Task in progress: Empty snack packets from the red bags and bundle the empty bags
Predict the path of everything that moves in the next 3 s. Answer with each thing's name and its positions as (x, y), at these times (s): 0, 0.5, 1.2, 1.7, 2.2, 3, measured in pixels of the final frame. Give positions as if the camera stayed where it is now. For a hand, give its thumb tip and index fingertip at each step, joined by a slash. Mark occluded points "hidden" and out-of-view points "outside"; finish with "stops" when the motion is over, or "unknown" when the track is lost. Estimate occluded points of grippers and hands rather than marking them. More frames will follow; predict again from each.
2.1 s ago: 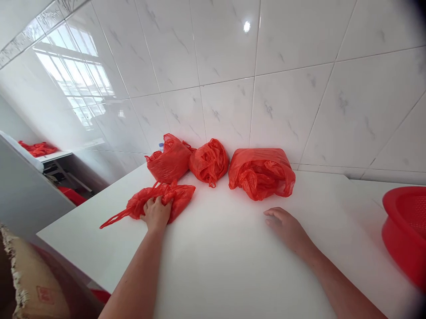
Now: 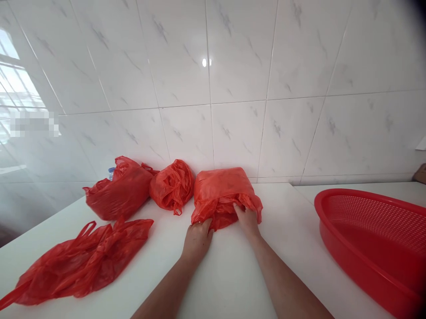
small red plastic bag: hidden (233, 232) (253, 258) (245, 242) (245, 255) (228, 246)
left hand: (210, 229)/(212, 220) (226, 261)/(232, 266) (238, 272)/(235, 271) (237, 269)/(238, 252) (258, 308)/(261, 278) (223, 244)/(225, 237)
right hand: (235, 203)/(238, 196) (233, 208)/(231, 201) (241, 203)/(242, 197) (254, 217)/(248, 225) (250, 253)/(247, 250) (253, 255)/(252, 251)

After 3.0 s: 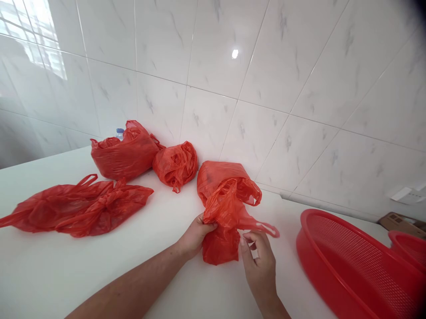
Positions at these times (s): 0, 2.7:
small red plastic bag: (224, 229) (229, 252)
left hand: (220, 225)/(222, 221) (201, 243)/(207, 236)
right hand: (244, 241)/(243, 238) (231, 253)/(231, 254)

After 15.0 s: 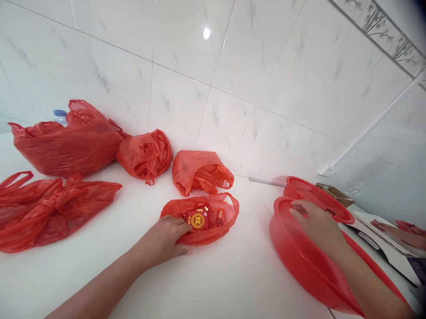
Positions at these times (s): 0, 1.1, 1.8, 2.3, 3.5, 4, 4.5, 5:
small red plastic bag: (201, 220) (197, 219) (210, 206) (209, 207) (198, 232) (204, 233) stops
red plastic mesh basket: (326, 257) (313, 237) stops
left hand: (190, 246)/(193, 236) (167, 199)/(162, 195) (174, 150)/(167, 136) (190, 191)/(178, 181) (197, 207)/(200, 205) (197, 216)/(198, 198) (195, 212)/(197, 210) (196, 214)/(198, 216)
right hand: (294, 211)/(294, 210) (234, 203)/(232, 209) (258, 174)/(255, 173) unknown

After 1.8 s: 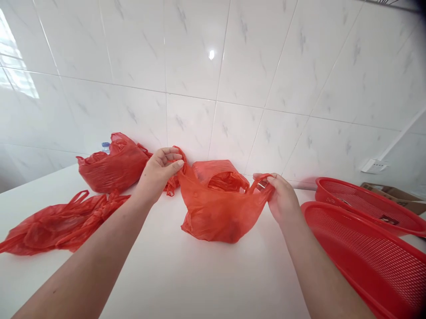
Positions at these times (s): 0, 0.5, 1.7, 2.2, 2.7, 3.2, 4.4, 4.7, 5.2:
small red plastic bag: (218, 213) (223, 215) (213, 241) (219, 242) (220, 242) (221, 240) (224, 226) (222, 226) (218, 228)
left hand: (183, 163)/(177, 152) (203, 199)/(193, 191) (211, 215)/(214, 213) (212, 224)/(211, 206) (210, 220)/(213, 218) (212, 222)/(214, 224) (203, 216)/(204, 224) (199, 212)/(200, 218) (225, 250)/(217, 209)

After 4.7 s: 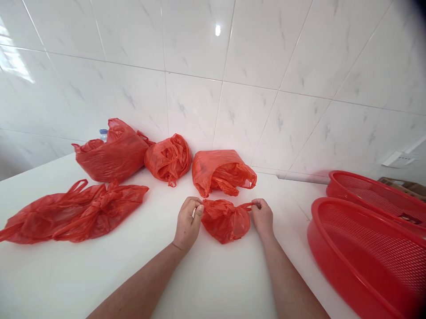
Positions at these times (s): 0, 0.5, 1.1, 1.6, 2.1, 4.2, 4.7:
open red plastic bag stuffed with bags: (221, 172) (221, 172) (221, 172) (221, 172) (221, 172) (213, 168) (214, 171)
small red plastic bag: (226, 221) (221, 222) (196, 204) (88, 185) (83, 179) stops
left hand: (201, 206)/(202, 212) (228, 246)/(220, 202) (183, 204)/(190, 198) (105, 187)/(80, 175) (206, 204)/(215, 188) (222, 207)/(217, 190) unknown
right hand: (254, 206)/(252, 203) (228, 208)/(226, 213) (231, 204)/(226, 205) (230, 203)/(233, 195) (224, 209)/(227, 191) unknown

